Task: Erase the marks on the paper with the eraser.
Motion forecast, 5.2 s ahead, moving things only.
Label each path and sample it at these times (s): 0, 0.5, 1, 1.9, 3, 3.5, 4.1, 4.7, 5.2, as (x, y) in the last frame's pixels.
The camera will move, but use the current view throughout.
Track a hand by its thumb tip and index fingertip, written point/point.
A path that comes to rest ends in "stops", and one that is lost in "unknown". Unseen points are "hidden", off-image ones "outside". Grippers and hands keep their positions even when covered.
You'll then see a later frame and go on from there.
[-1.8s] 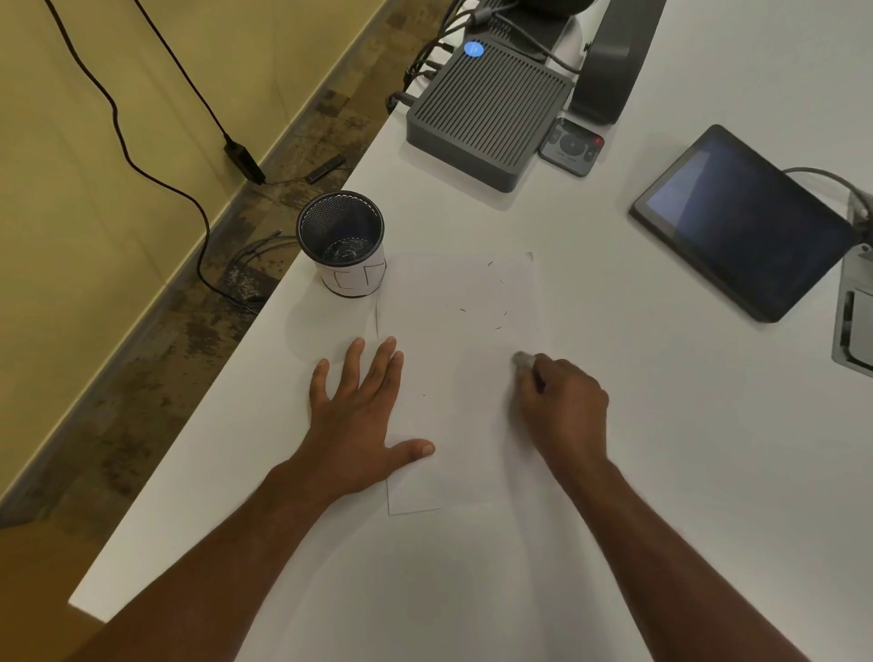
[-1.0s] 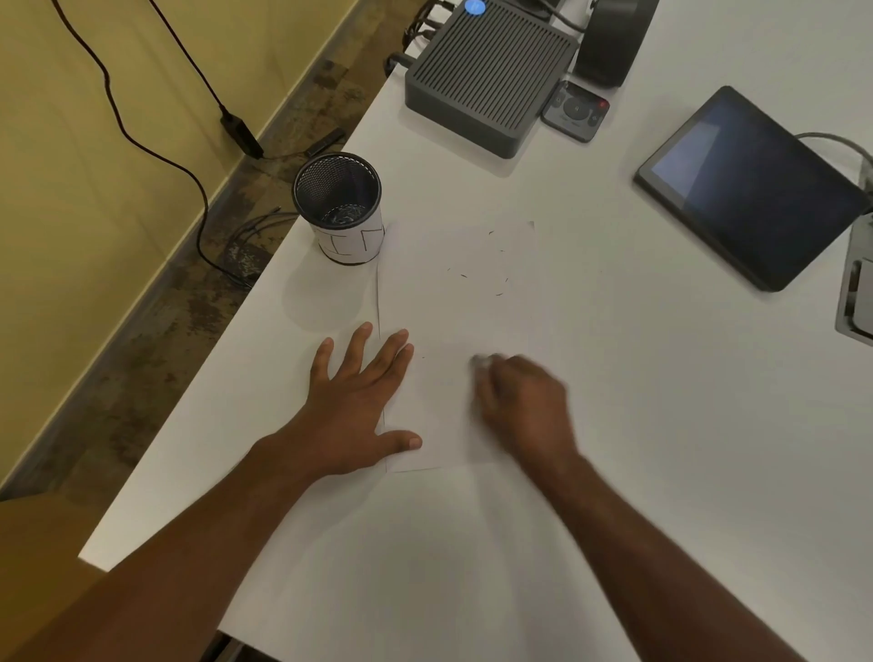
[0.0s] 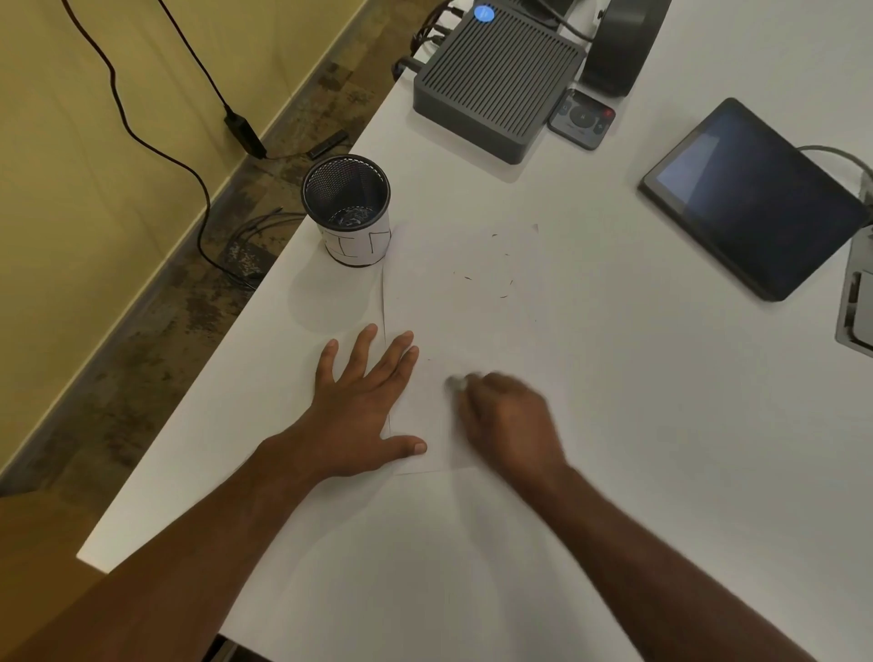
small gray eraser: (457, 384) (522, 344) (491, 374) (433, 420) (453, 384) (458, 376) (523, 383) (458, 420) (547, 359)
left hand: (427, 439)/(410, 343) (428, 439)/(411, 343) (426, 439)/(411, 342) (426, 443)/(425, 353) (428, 444)/(425, 353) (428, 444)/(424, 354) (456, 434)/(447, 354) stops
right hand: (467, 391)/(479, 410) (525, 345)/(533, 378) (500, 374)/(512, 402) (454, 408)/(462, 417) (461, 391)/(475, 410) (480, 374)/(492, 393) (515, 390)/(522, 414) (490, 406)/(498, 427) (556, 355)/(563, 389)

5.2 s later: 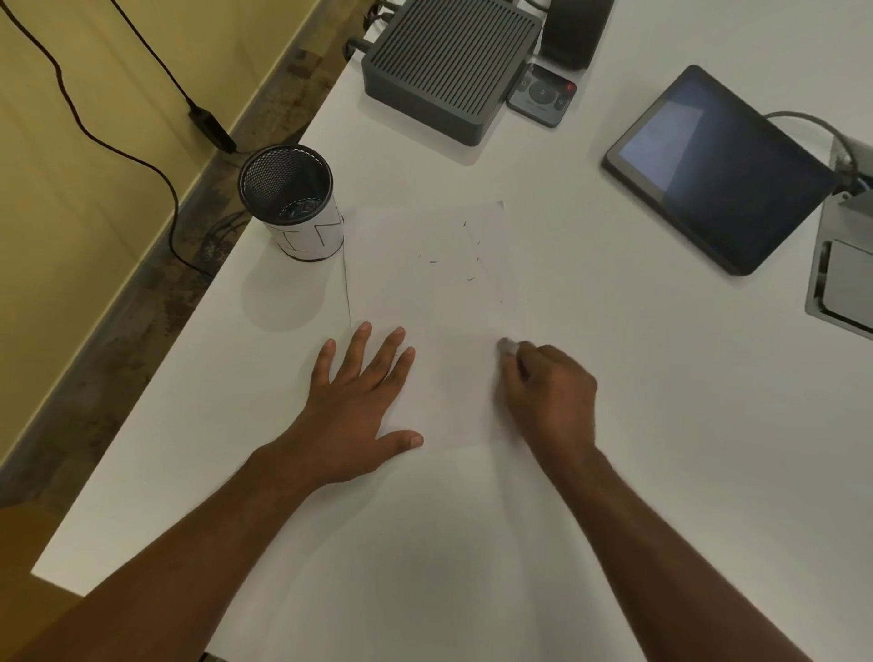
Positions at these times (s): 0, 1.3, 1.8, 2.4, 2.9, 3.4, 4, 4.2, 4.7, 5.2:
small gray eraser: (507, 347) (474, 356) (434, 422) (489, 376) (449, 424) (538, 394) (468, 381) (455, 412) (516, 403) (463, 411)
right hand: (516, 342)/(525, 376) (476, 361)/(491, 391) (444, 420)/(461, 445) (493, 377)/(508, 412) (480, 410)/(496, 442) (544, 394)/(555, 433) (476, 382)/(493, 413) (462, 410)/(479, 441) (529, 400)/(542, 437) (478, 408)/(490, 437)

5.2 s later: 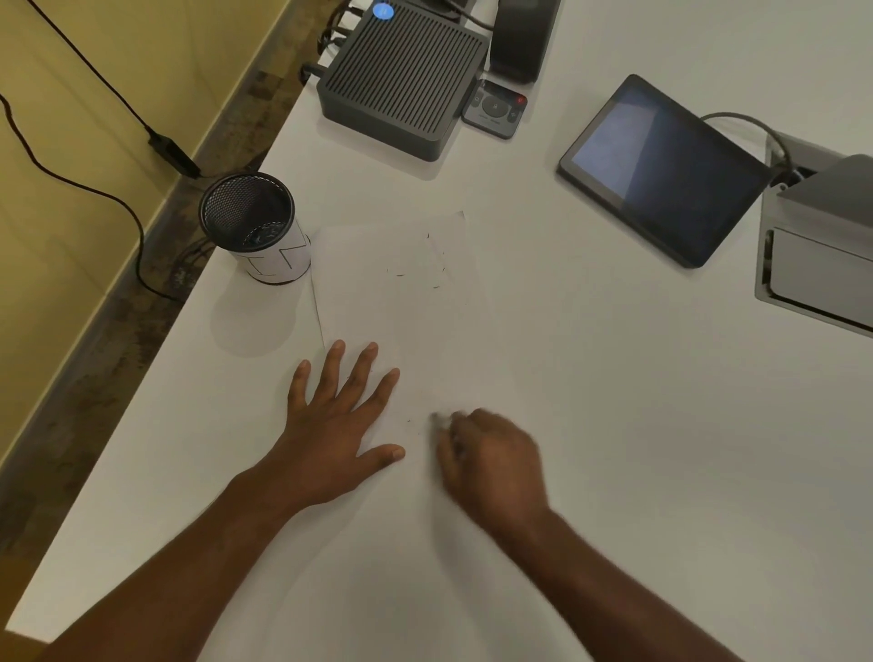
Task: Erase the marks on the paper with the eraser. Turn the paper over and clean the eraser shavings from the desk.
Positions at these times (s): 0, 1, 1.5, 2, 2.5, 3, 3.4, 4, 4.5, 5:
white sheet of paper: (409, 336) (409, 336) (409, 336) (409, 336) (409, 336) (409, 336) (409, 336) (400, 363) (387, 347) (380, 340)
small gray eraser: (441, 420) (482, 335) (461, 322) (508, 302) (555, 352) stops
left hand: (403, 442)/(391, 369) (400, 445)/(390, 370) (394, 454)/(358, 362) (396, 453)/(360, 365) (356, 442)/(328, 365) (334, 464)/(317, 396) (315, 422)/(307, 385) (321, 370)/(309, 359) (343, 316)/(356, 337) (350, 285)/(360, 318)
right hand: (454, 416)/(468, 444) (481, 332)/(499, 367) (444, 335)/(461, 365) (507, 301)/(528, 339) (550, 344)/(571, 394) (396, 450)/(400, 403) (453, 399)/(477, 357) (454, 399)/(478, 359) (485, 379)/(505, 345) (490, 380)/(506, 345)

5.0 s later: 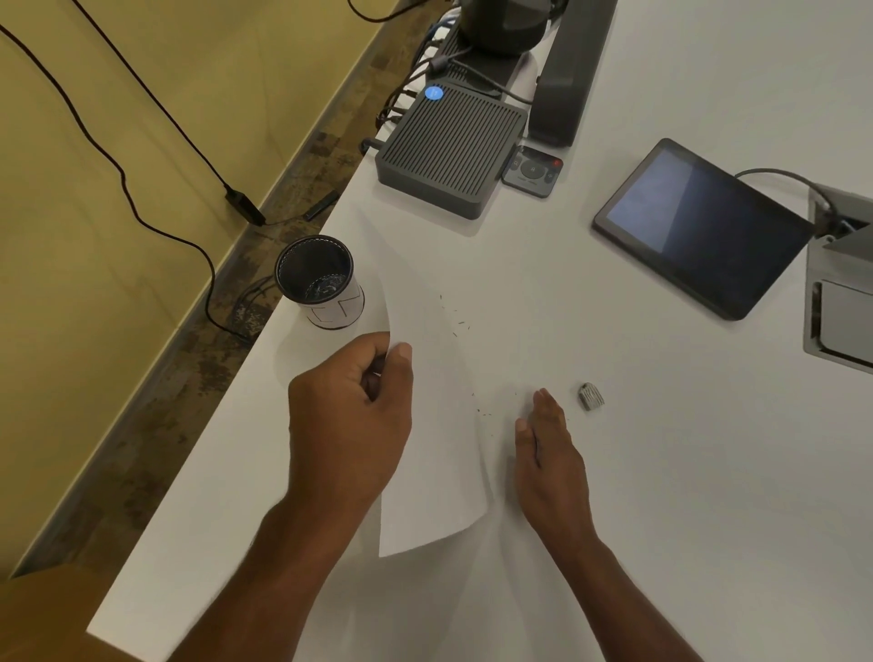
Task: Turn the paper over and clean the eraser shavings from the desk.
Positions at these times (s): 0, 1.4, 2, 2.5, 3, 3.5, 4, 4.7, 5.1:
white sheet of paper: (430, 396) (391, 537) (410, 488) (395, 501) (380, 500) stops
left hand: (402, 341)/(409, 370) (355, 599)/(363, 621) (412, 525)/(404, 470) (426, 528)/(399, 473) (436, 530)/(403, 480) (438, 523)/(423, 489) (443, 514)/(426, 480) (461, 524)/(437, 489) (453, 518)/(432, 483)
right hand: (524, 425)/(540, 392) (526, 480)/(528, 452) (499, 498)/(509, 458) (451, 398)/(470, 357) (419, 398)/(474, 365) (415, 397)/(480, 375) (444, 385)/(512, 382) (419, 360)/(478, 346) (466, 391)/(536, 394)

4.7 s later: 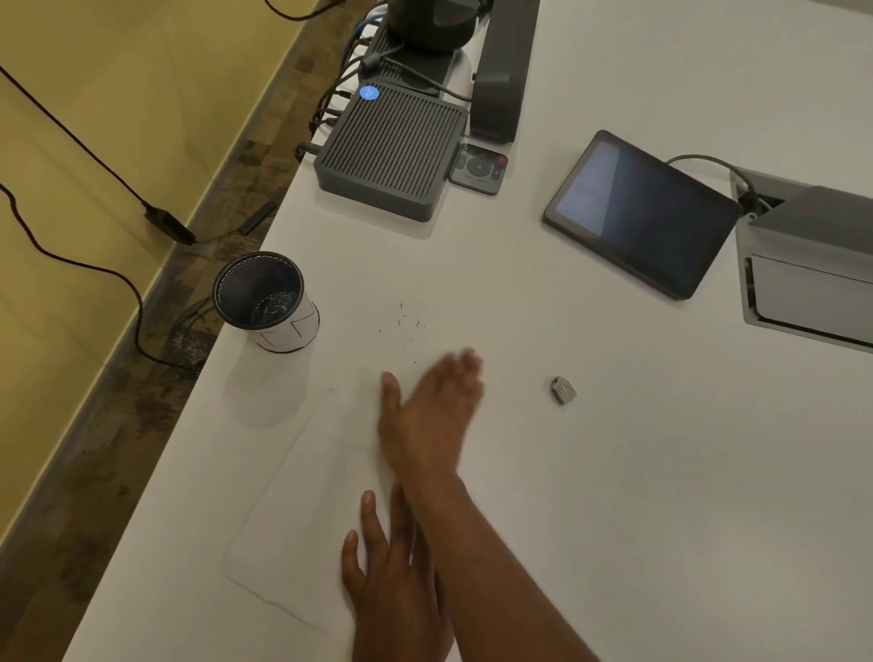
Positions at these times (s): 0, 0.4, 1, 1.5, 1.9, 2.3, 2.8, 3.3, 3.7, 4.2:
black mesh cup with white label: (267, 302) (267, 302) (267, 302) (267, 302) (267, 302) (267, 298) (189, 284) (178, 315) (199, 317) (206, 316)
right hand: (388, 375)/(447, 353) (441, 402)/(512, 395) (379, 393)/(452, 374) (335, 378)/(404, 355) (417, 338)/(470, 323) (428, 327)/(469, 311) (383, 325)/(416, 298) (296, 318)/(320, 282) (277, 335)/(328, 300) (295, 319)/(347, 290)

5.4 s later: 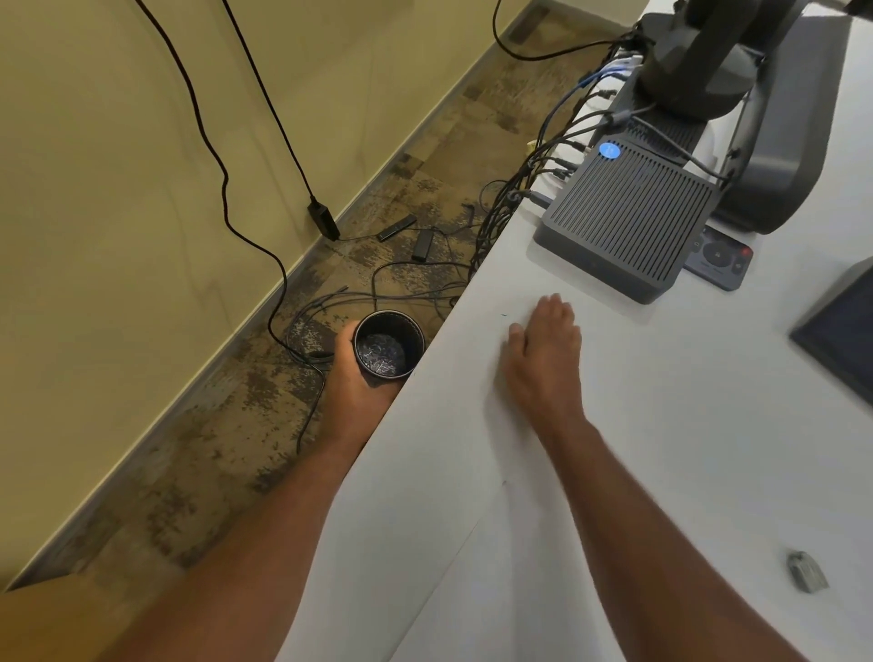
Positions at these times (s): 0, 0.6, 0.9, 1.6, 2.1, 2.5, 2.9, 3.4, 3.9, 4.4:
left hand: (427, 382)/(369, 322) (425, 381)/(370, 322) (393, 362)/(371, 332) (408, 360)/(368, 330) (429, 380)/(368, 320) (424, 376)/(374, 324) (426, 384)/(365, 324) (416, 383)/(357, 330) (388, 376)/(375, 337) (415, 373)/(361, 329)
right hand: (513, 327)/(544, 299) (490, 374)/(541, 356) (360, 369)/(406, 331) (355, 376)/(400, 341) (635, 413)/(705, 429) (443, 347)/(504, 324) (534, 424)/(599, 420) (401, 413)/(451, 369) (352, 374)/(396, 335) (400, 365)/(441, 329)

